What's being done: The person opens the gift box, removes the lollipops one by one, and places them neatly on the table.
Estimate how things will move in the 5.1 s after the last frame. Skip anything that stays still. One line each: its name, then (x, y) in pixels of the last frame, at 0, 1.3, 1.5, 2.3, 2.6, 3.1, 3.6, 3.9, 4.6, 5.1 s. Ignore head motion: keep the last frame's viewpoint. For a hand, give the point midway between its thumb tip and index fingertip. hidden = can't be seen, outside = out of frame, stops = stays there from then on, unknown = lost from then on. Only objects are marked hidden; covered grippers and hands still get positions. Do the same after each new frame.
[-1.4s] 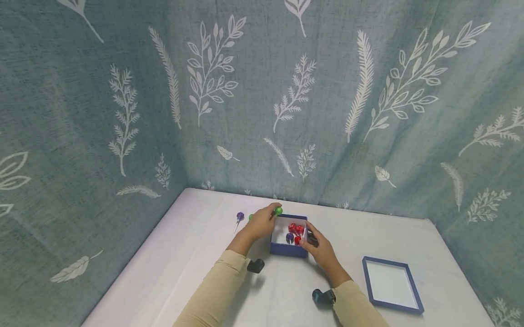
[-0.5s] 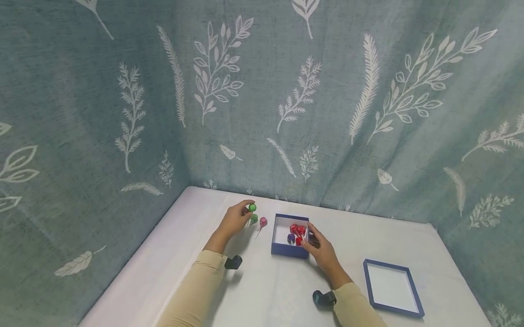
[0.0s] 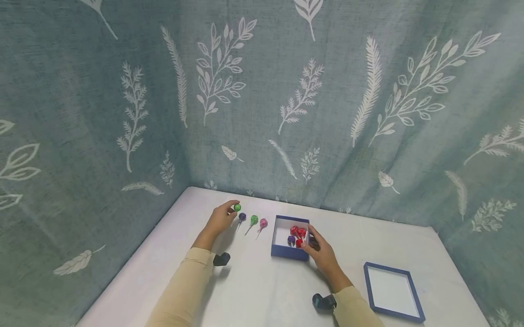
purple lollipop: (292, 240) (292, 240) (292, 240) (292, 240) (292, 240) (292, 240) (292, 238) (292, 237) (292, 234) (295, 225)
left hand: (232, 207) (225, 211) (226, 211) (240, 205) (260, 210) (283, 224) (288, 233) (289, 237) (285, 240) (291, 225)

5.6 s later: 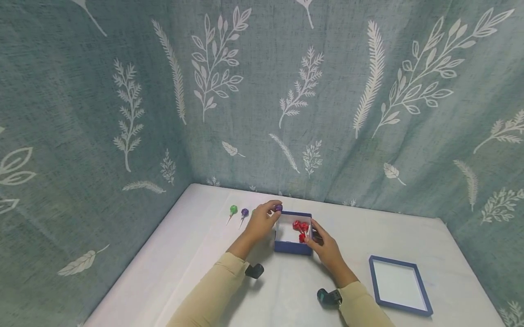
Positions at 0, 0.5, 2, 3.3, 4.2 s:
purple lollipop: (278, 208) (264, 206) (223, 206) stops
left hand: (274, 207) (259, 203) (217, 204) stops

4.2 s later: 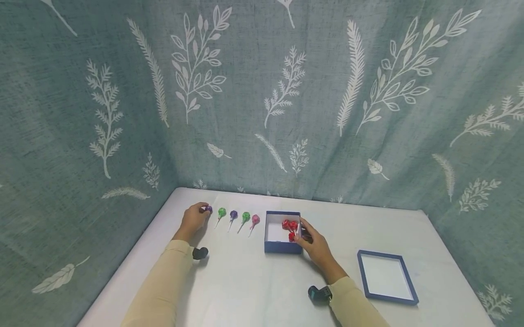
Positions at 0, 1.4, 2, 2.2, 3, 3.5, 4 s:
left hand: (202, 207) (201, 216) (196, 220) (198, 214) (249, 213) (271, 217) (278, 221)

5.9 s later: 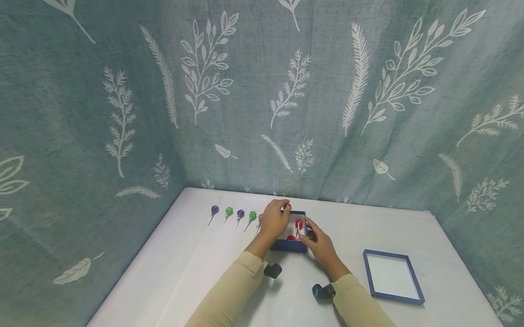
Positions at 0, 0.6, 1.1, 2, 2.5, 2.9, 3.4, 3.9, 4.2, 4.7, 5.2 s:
red lollipop: (287, 207) (276, 205) (261, 213) (256, 240) stops
left hand: (283, 203) (271, 202) (259, 211) (252, 241) (251, 241) (250, 237) (260, 225) (282, 225) (290, 221) (295, 225) (295, 225)

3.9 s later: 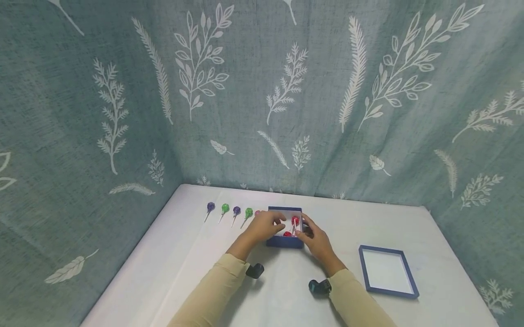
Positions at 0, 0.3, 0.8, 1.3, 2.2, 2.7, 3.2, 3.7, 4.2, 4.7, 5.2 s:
red lollipop: (296, 221) (296, 221) (295, 220) (296, 217) (284, 211) (272, 215) (254, 220) (244, 226) (238, 233) stops
left hand: (279, 222) (286, 218) (291, 222) (291, 222) (279, 215) (268, 218) (249, 223) (238, 229) (232, 235) stops

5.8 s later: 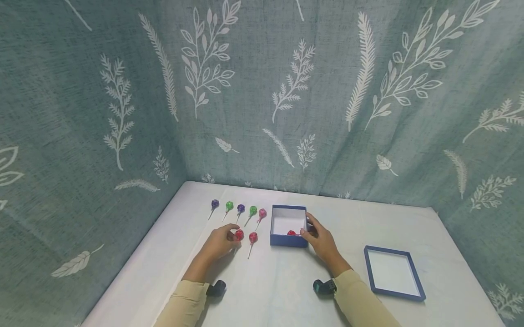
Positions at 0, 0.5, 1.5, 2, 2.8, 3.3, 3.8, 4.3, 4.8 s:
red lollipop: (292, 233) (292, 233) (292, 233) (292, 233) hidden hidden hidden hidden (289, 216)
left hand: (234, 234) (232, 231) (241, 222) (270, 216) (292, 230) (290, 233) (288, 227) (288, 219) (286, 218)

